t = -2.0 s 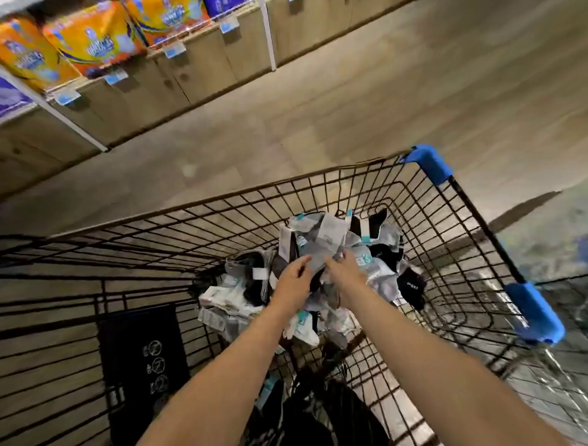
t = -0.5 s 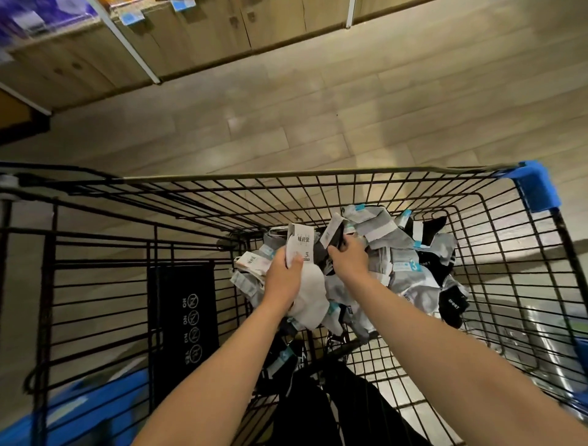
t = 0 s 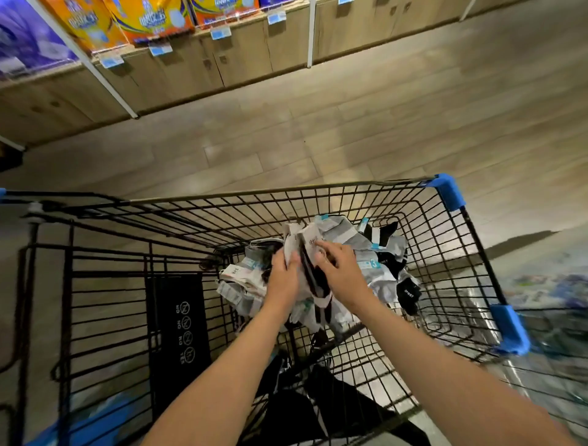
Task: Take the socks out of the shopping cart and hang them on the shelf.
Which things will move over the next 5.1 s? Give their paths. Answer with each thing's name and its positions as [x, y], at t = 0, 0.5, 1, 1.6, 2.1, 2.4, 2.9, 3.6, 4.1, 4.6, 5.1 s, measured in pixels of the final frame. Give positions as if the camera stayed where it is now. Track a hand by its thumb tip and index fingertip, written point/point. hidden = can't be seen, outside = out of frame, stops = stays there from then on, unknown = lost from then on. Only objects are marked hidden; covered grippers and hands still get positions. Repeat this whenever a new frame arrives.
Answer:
white long socks with white label: [294, 257] [340, 280] [577, 424] outside outside outside outside outside outside outside outside
black socks with white label: [317, 271] [382, 291] outside outside hidden hidden hidden hidden hidden hidden hidden
left hand: [297, 250]/[299, 245] [346, 261]/[348, 254] outside unknown
right hand: [316, 254]/[315, 241] [394, 270]/[393, 260] outside unknown

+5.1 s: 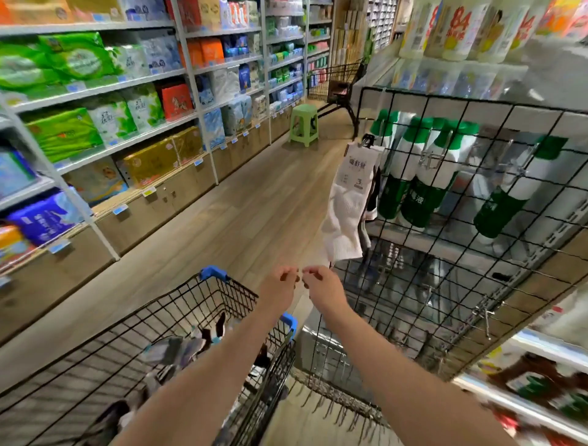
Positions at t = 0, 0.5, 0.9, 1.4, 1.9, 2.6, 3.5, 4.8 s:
dark gray ankle socks with teal label: hidden hidden hidden hidden [175, 404] [174, 404] [163, 392] [219, 338]
black and gray socks with teal label: hidden [172, 350] [172, 350] [172, 350] [172, 350] [172, 350] [167, 360] [245, 347]
left hand: [295, 269]/[301, 274] [199, 383]/[206, 379] [180, 396]/[187, 393] [177, 396]/[179, 393] [169, 403]/[173, 402] [167, 395]/[172, 392] [150, 382]/[151, 384] [211, 325]/[213, 328]
right hand: [307, 272]/[301, 269] [225, 358]/[221, 358] [192, 371]/[191, 368] [190, 393]/[196, 378] [188, 389]/[186, 389] [183, 390]/[178, 383] [178, 360]/[175, 349] [245, 321]/[250, 312]

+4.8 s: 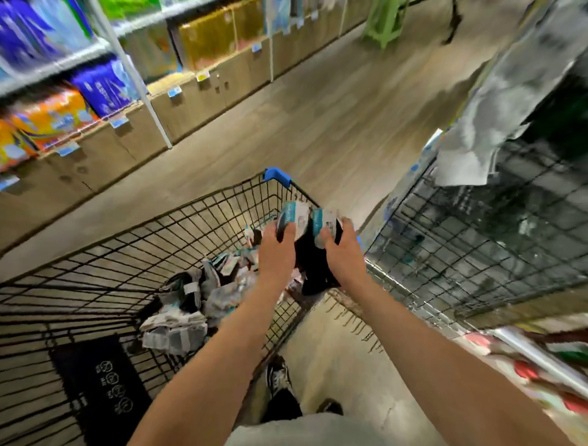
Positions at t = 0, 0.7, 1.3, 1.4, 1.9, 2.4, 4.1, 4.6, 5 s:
dark gray ankle socks with teal label: [294, 239] [512, 218] [559, 143] [559, 141] [574, 143] outside hidden hidden hidden
black and gray socks with teal label: [320, 253] [583, 240] outside outside outside hidden hidden hidden hidden
left hand: [289, 225]/[288, 229] [535, 198]/[537, 190] outside/[582, 98] outside/[581, 102] outside outside [273, 280]/[276, 277] [257, 266]/[261, 263] [259, 265]/[250, 264]
right hand: [325, 229]/[329, 221] outside outside outside outside outside [290, 260]/[284, 258] [265, 258]/[265, 253] [264, 263]/[266, 261]

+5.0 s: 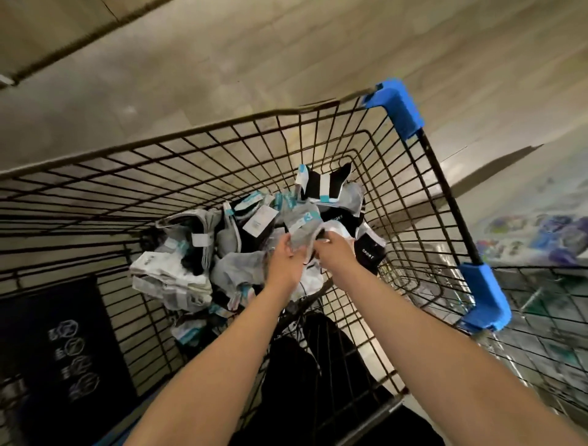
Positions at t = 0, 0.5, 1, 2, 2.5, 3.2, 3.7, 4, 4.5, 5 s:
light gray ankle socks with teal label: [303, 225] [302, 230] [277, 267] [197, 272] [173, 277] outside hidden hidden hidden hidden
black socks with teal label: hidden hidden hidden [239, 243] [249, 250] [555, 363] outside hidden hidden hidden
left hand: [304, 246]/[290, 233] [293, 251]/[293, 249] [268, 258]/[267, 249] [187, 253]/[185, 245] [160, 259]/[164, 246] outside unknown
right hand: [311, 245]/[314, 238] [312, 249]/[314, 226] [285, 252]/[283, 243] [206, 246]/[206, 234] [195, 248]/[216, 229] outside unknown

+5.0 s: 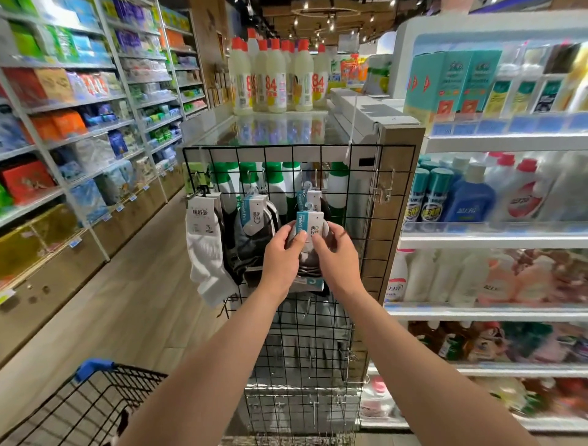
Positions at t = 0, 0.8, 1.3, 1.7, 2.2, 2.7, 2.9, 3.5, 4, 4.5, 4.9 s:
light gray ankle socks with teal label: [310, 250] [310, 227] [309, 230] [303, 233] stops
left hand: [302, 234]/[298, 222] [299, 219]/[286, 210] [293, 232]/[285, 221] [248, 324]/[254, 320] outside outside outside outside outside outside outside
right hand: [314, 233]/[318, 223] [320, 218]/[328, 204] [318, 236]/[330, 221] [266, 324]/[259, 319] outside outside outside outside outside outside outside

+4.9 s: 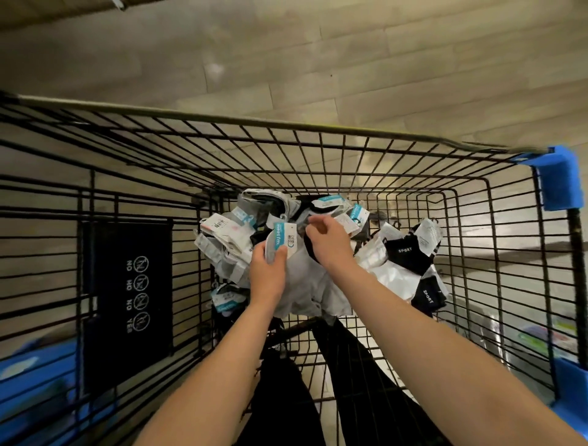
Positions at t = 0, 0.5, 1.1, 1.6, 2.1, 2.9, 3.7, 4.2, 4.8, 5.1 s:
gray long socks with teal label: [293, 265] [330, 251] [331, 257] [350, 274] outside hidden hidden hidden hidden hidden
black ankle socks with teal label and band: [356, 222] [363, 218] [360, 224] [404, 264] outside hidden hidden hidden hidden hidden
left hand: [282, 245]/[275, 240] [334, 219]/[331, 218] [332, 224]/[329, 220] [346, 249]/[343, 244] outside unknown
right hand: [311, 225]/[308, 218] [367, 217]/[374, 215] [356, 214]/[356, 221] [435, 258]/[428, 255] outside unknown

